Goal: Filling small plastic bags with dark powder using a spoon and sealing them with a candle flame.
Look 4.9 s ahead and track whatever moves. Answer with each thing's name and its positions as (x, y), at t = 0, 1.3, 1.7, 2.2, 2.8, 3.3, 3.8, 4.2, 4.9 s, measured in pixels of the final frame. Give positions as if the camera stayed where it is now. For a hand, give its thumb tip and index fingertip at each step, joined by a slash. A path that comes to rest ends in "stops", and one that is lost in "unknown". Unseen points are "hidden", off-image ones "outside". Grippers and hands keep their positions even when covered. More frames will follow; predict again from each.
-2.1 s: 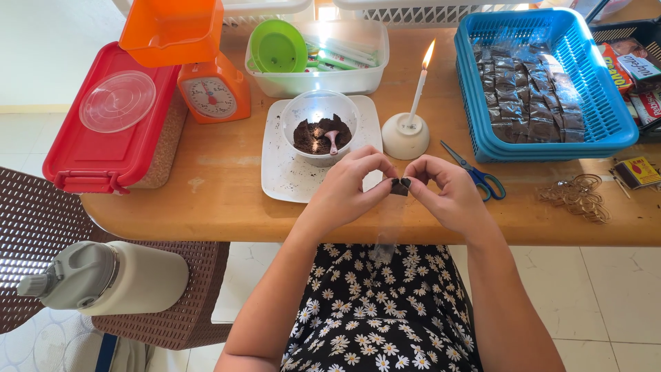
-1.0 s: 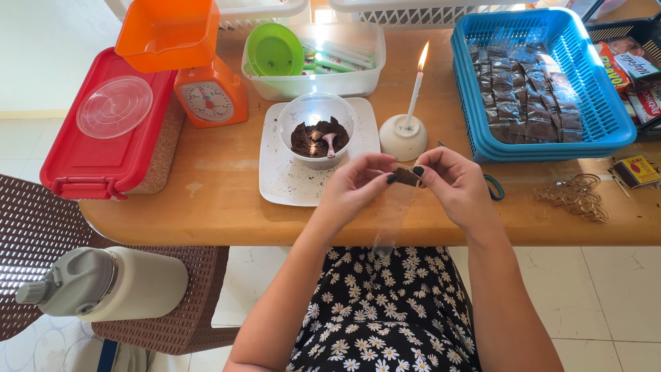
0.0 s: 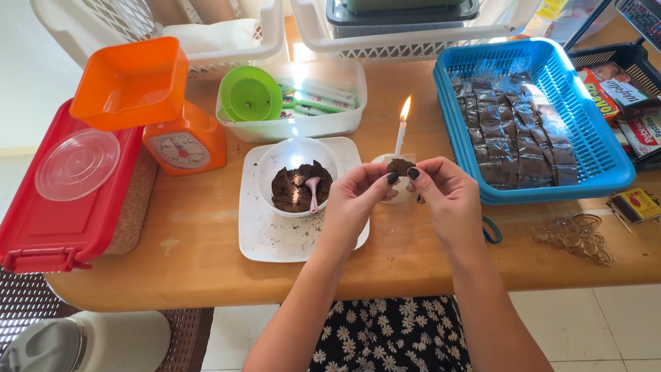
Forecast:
clear plastic bag with dark powder: (400, 168) (386, 144) (389, 143) (395, 142) (404, 140) (412, 141) (422, 139) (416, 138) (398, 139)
left hand: (394, 178)/(396, 167) (374, 152)/(376, 151) (377, 151)/(379, 150) (382, 149)/(384, 149) (393, 146)/(394, 147) (400, 146)/(402, 147) (410, 143)/(412, 145) (405, 143)/(407, 146) (386, 143)/(388, 145)
right hand: (414, 170)/(410, 172) (399, 144)/(394, 148) (403, 143)/(397, 146) (409, 142)/(404, 144) (419, 141)/(414, 146) (428, 143)/(423, 148) (439, 143)/(433, 147) (435, 141)/(429, 146) (415, 139)/(410, 144)

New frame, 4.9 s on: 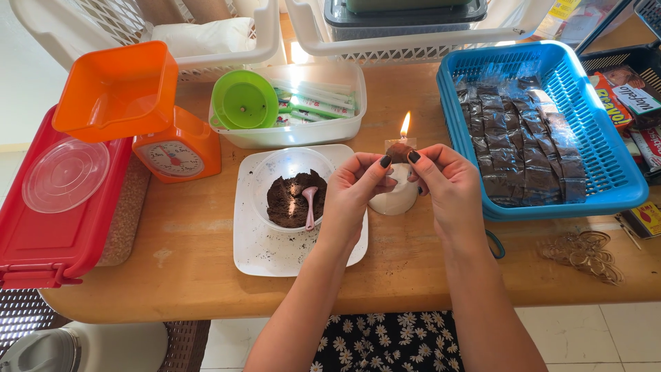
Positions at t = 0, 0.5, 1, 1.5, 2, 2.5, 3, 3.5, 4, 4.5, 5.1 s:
clear plastic bag with dark powder: (399, 154) (382, 158) (389, 208) (395, 256) (394, 275) (391, 267) (396, 271) (397, 272) (396, 271) (401, 277) (401, 277)
left hand: (386, 160)/(388, 161) (368, 167)/(370, 164) (372, 215)/(372, 205) (386, 259)/(386, 243) (392, 268)/(388, 249) (381, 259)/(384, 255) (383, 264)/(383, 262) (382, 264)/(382, 264) (379, 271)/(384, 254) (388, 271)/(387, 272) (382, 268)/(382, 271)
right hand: (416, 155)/(411, 159) (394, 158)/(391, 163) (406, 213)/(401, 192) (410, 243)/(401, 230) (396, 257)/(389, 251) (399, 252)/(395, 244) (404, 255)/(398, 248) (408, 253)/(403, 252) (408, 250)/(401, 251) (412, 259)/(404, 261) (418, 256)/(410, 261)

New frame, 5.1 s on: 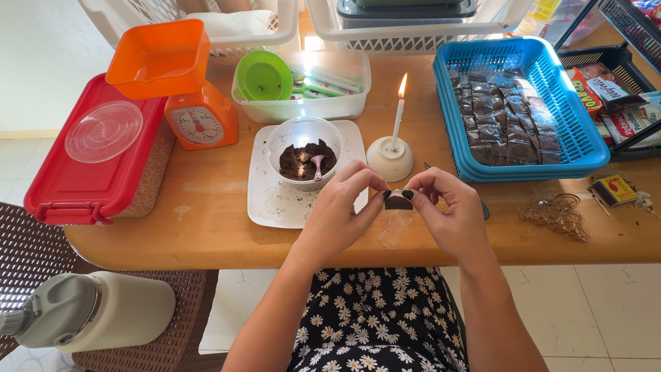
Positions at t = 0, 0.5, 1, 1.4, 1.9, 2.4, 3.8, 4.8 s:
clear plastic bag with dark powder: (398, 204) (395, 205) (395, 208) (392, 209) (391, 210) (397, 206) (391, 129) (389, 120)
left hand: (382, 193)/(382, 193) (378, 197)/(378, 186) (386, 199)/(381, 199) (376, 197)/(374, 200) (381, 203)/(380, 206) (385, 201)/(382, 200) (380, 136)/(382, 135) (377, 127)/(379, 127)
right hand: (412, 191)/(405, 194) (407, 193)/(402, 195) (407, 195)/(402, 197) (409, 198)/(402, 198) (398, 205)/(395, 205) (416, 198)/(412, 200) (407, 127)/(402, 130) (402, 119)/(399, 120)

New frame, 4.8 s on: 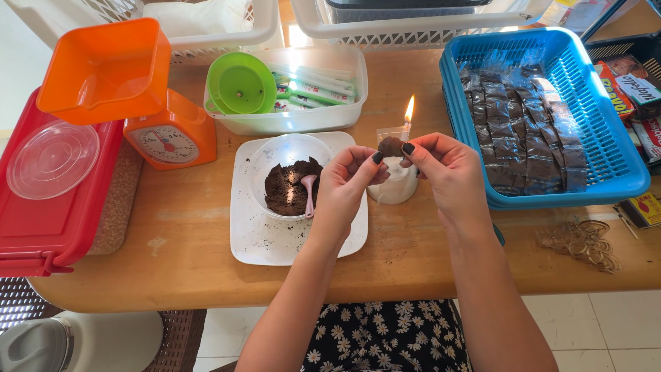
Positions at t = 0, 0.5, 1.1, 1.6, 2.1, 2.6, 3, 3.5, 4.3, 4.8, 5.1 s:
clear plastic bag with dark powder: (391, 148) (402, 146) (417, 144) (426, 155) (407, 203) (376, 267) (343, 282) (313, 278) (272, 276) (238, 262) (238, 262)
left hand: (377, 158)/(379, 156) (387, 155)/(389, 153) (402, 151)/(404, 152) (412, 164)/(414, 162) (396, 225)/(397, 216) (323, 219)/(332, 198) (315, 216)/(275, 178) (250, 203)/(222, 174) (254, 236)/(248, 204) (226, 214)/(241, 206) (224, 220)/(240, 214)
right hand: (406, 147)/(403, 147) (418, 145)/(415, 147) (435, 145)/(432, 146) (443, 158)/(441, 159) (428, 201)/(423, 198) (395, 263)/(383, 257) (364, 281)/(356, 276) (343, 289)/(337, 288) (276, 234)/(270, 229) (310, 216)/(296, 212) (309, 194)/(302, 191)

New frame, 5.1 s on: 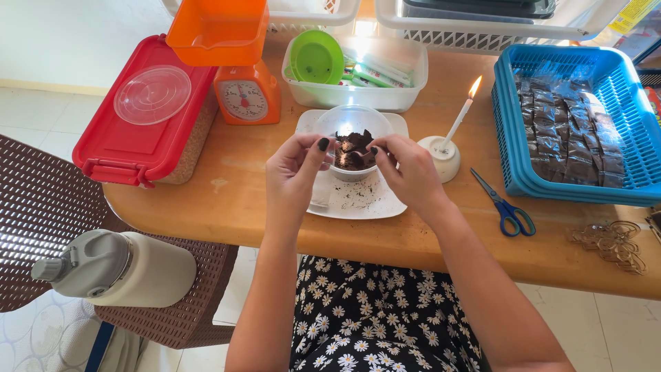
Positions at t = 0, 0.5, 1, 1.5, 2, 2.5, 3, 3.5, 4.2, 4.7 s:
clear plastic bag with dark powder: (324, 180) (324, 179) (335, 179) (335, 178) (334, 183) (337, 178) (330, 177) (327, 172) (324, 171) (340, 160)
small pink spoon: (372, 152) (389, 149) (396, 153) (398, 153) (399, 154) (404, 141) (388, 112) (383, 110) (373, 105) (348, 116)
left hand: (323, 141)/(332, 142) (322, 138)/(332, 139) (337, 139)/(346, 139) (337, 137)/(348, 136) (336, 137)/(350, 145) (348, 154)/(350, 160) (332, 149)/(337, 160) (336, 138)/(339, 151) (348, 135)/(349, 146) (338, 127)/(350, 122)
right hand: (377, 148)/(370, 147) (426, 142)/(404, 143) (436, 152)/(416, 150) (439, 155)/(419, 152) (439, 155)/(419, 152) (458, 133)/(432, 132) (447, 89)/(417, 96) (438, 81)/(410, 92) (403, 64)/(382, 73) (367, 92)/(349, 96)

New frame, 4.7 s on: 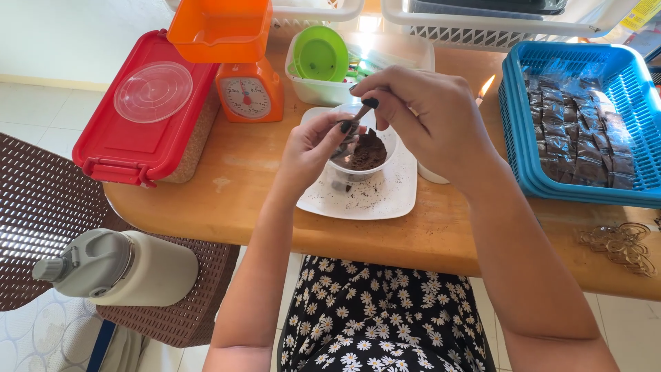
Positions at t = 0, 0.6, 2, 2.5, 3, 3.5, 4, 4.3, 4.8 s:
clear plastic bag with dark powder: (346, 160) (340, 138) (472, 194) (519, 172) (529, 181) (482, 193) (501, 216) (497, 222) (475, 222)
small pink spoon: (358, 117) (381, 129) (391, 161) stops
left hand: (345, 126)/(357, 121) (318, 99)/(344, 92) (492, 176)/(512, 165) (472, 237)/(482, 227) (484, 240)/(489, 213) (489, 239)/(498, 228) (474, 227)/(488, 219) (481, 227)/(491, 223) (465, 217)/(468, 208)
right hand: (377, 91)/(358, 96) (407, 142)/(395, 135) (444, 212)/(440, 207) (488, 201)/(494, 201) (501, 204)/(498, 195) (498, 210)/(495, 203) (527, 205)/(525, 201) (535, 205)/(525, 200) (491, 217)/(482, 218)

